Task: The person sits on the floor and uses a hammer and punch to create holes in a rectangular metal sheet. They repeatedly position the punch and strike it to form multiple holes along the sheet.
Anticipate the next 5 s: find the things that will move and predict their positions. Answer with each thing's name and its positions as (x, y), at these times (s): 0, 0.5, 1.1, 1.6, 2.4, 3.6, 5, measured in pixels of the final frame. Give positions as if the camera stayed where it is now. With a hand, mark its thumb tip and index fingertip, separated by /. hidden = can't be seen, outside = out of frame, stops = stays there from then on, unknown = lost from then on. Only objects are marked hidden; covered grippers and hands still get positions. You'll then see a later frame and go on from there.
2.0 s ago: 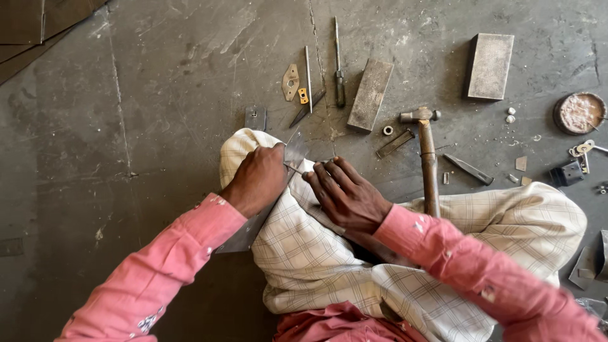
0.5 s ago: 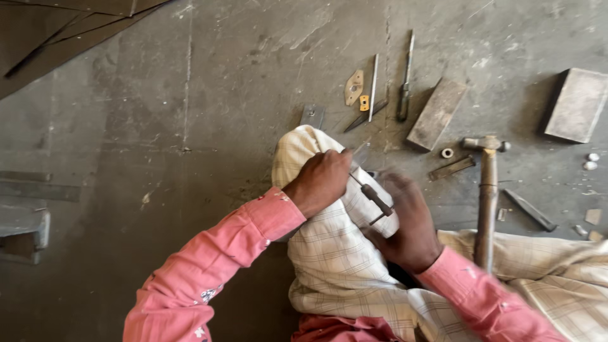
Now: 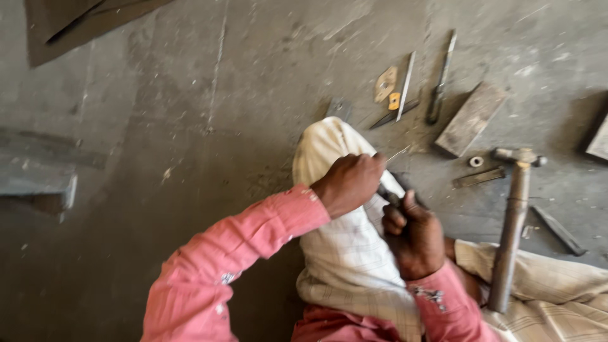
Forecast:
dark rectangular metal plate: (389, 160) (380, 159) (375, 155) (378, 155) (360, 175) (353, 175) (365, 184)
T-handle tap wrench: (389, 197) (385, 186) (380, 187) (393, 199) (371, 180) (385, 190) (402, 197)
left hand: (370, 172)/(369, 168) (365, 168)/(364, 165) (360, 168)/(360, 161) (361, 169)/(363, 162) (356, 174)/(360, 159) (360, 181)/(374, 158) (364, 198)/(370, 162)
right hand: (394, 204)/(395, 190) (382, 194)/(386, 177) (383, 209)/(387, 185) (384, 218)/(392, 192) (374, 208)/(377, 182) (387, 189)/(390, 174) (399, 224)/(421, 202)

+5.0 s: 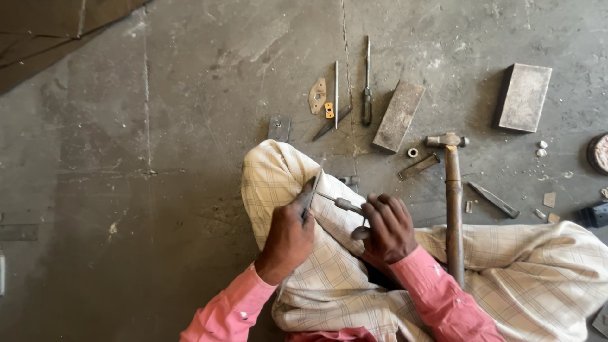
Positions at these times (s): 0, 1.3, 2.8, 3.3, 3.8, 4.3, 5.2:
dark rectangular metal plate: (310, 199) (319, 196) (322, 194) (321, 197) (324, 195) (321, 198) (321, 200)
T-handle tap wrench: (347, 205) (352, 211) (352, 214) (355, 212) (355, 211) (352, 215) (350, 221)
left hand: (312, 213)/(311, 177) (319, 213)/(319, 182) (322, 219)/(319, 182) (324, 216)/(324, 181) (325, 217)/(326, 181) (322, 217)/(324, 184) (316, 219)/(320, 188)
right hand: (349, 233)/(365, 206) (363, 210)/(368, 203) (367, 206)/(378, 192) (391, 204)/(367, 198) (373, 230)/(371, 207) (377, 205)/(356, 229) (355, 235)/(356, 206)

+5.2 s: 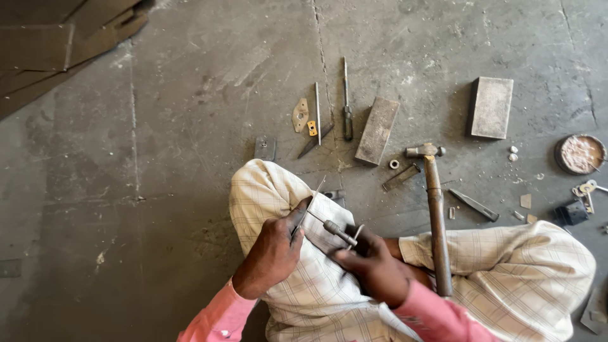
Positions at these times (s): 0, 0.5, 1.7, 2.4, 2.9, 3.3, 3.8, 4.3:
dark rectangular metal plate: (306, 211) (304, 213) (308, 218) (324, 228) stops
T-handle tap wrench: (335, 230) (335, 232) (341, 238) (354, 247) stops
left hand: (302, 230)/(305, 199) (303, 226)/(304, 195) (309, 233)/(313, 200) (338, 255)/(323, 205) (337, 255)/(325, 205) (336, 256)/(325, 208) (331, 253)/(320, 216) (331, 251)/(328, 222)
right hand: (341, 243)/(341, 215) (345, 246)/(361, 198) (344, 264)/(343, 228) (352, 265)/(345, 230) (346, 258)/(355, 237) (348, 250)/(352, 247) (347, 267)/(345, 236) (351, 265)/(356, 246)

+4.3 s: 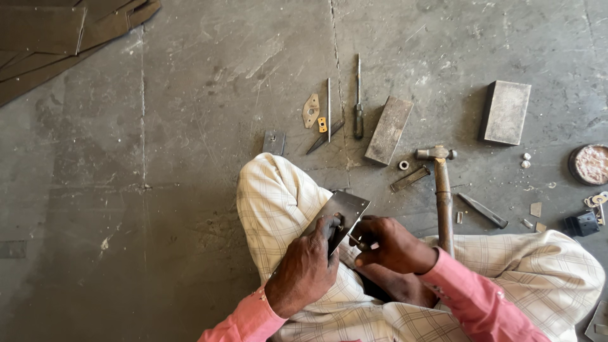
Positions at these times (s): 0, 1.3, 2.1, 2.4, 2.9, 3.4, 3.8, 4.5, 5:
dark rectangular metal plate: (329, 224) (337, 256) (340, 140) (347, 141) (341, 146) (337, 148) (335, 143) (335, 149) (336, 148)
T-handle tap wrench: (359, 243) (377, 243) (386, 228) (390, 211) (382, 144) (359, 136) (370, 144) (368, 146) (366, 137)
left hand: (336, 250)/(334, 220) (365, 223)/(365, 173) (342, 117)/(346, 88) (350, 134)/(355, 98) (351, 128)/(354, 111) (342, 143)/(357, 107) (339, 135)/(353, 109) (338, 138)/(354, 108) (342, 137)/(359, 109)
right hand: (354, 265)/(360, 246) (380, 217)/(364, 221) (397, 211)/(387, 215) (391, 211)/(386, 205) (372, 143)/(377, 132) (363, 146)/(362, 131) (366, 145)/(364, 135) (364, 149)/(364, 136) (366, 147)/(373, 128)

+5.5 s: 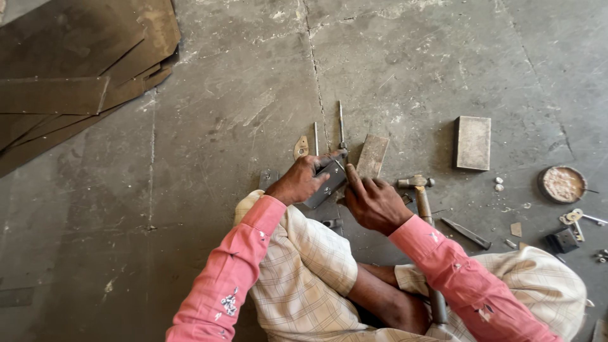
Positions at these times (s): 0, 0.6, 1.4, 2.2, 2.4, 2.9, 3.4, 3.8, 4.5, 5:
dark rectangular metal plate: (326, 185) (326, 183) (326, 180) (337, 170) stops
T-handle tap wrench: (346, 173) (347, 171) (354, 179) (367, 176) stops
left hand: (328, 177)/(342, 152) (330, 174)/(342, 148) (328, 174)/(340, 148) (337, 172)/(347, 141) (339, 178)/(348, 148) (338, 175)/(348, 142) (339, 176)/(348, 144) (342, 174)/(350, 144) (342, 177)/(351, 147) (344, 174)/(356, 143)
right hand: (350, 190)/(351, 171) (352, 192)/(352, 170) (352, 181)/(362, 163) (375, 192)/(385, 174) (385, 183)/(394, 179) (374, 197)/(384, 189) (385, 196)/(387, 196) (401, 178)/(378, 187) (395, 194)/(394, 184) (395, 178)/(394, 182)

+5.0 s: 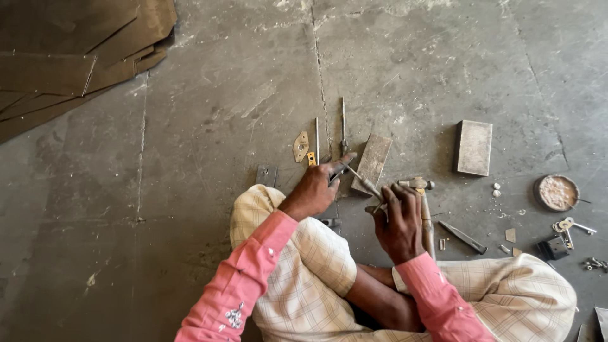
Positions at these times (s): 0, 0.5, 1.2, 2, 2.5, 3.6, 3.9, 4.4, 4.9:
left hand: (341, 179)/(354, 149) (340, 179)/(355, 150) (344, 176)/(357, 147) (342, 176)/(356, 145) (341, 176)/(354, 147) (349, 187)/(366, 159) (350, 186)/(368, 159) (344, 184)/(361, 156) (337, 181)/(352, 152)
right hand: (394, 185)/(391, 189) (394, 188)/(382, 199) (400, 189)/(385, 187) (392, 192)/(385, 192) (381, 199)/(381, 196) (399, 197)/(375, 209) (395, 202)/(380, 209) (363, 217)/(364, 197) (375, 204)/(372, 179)

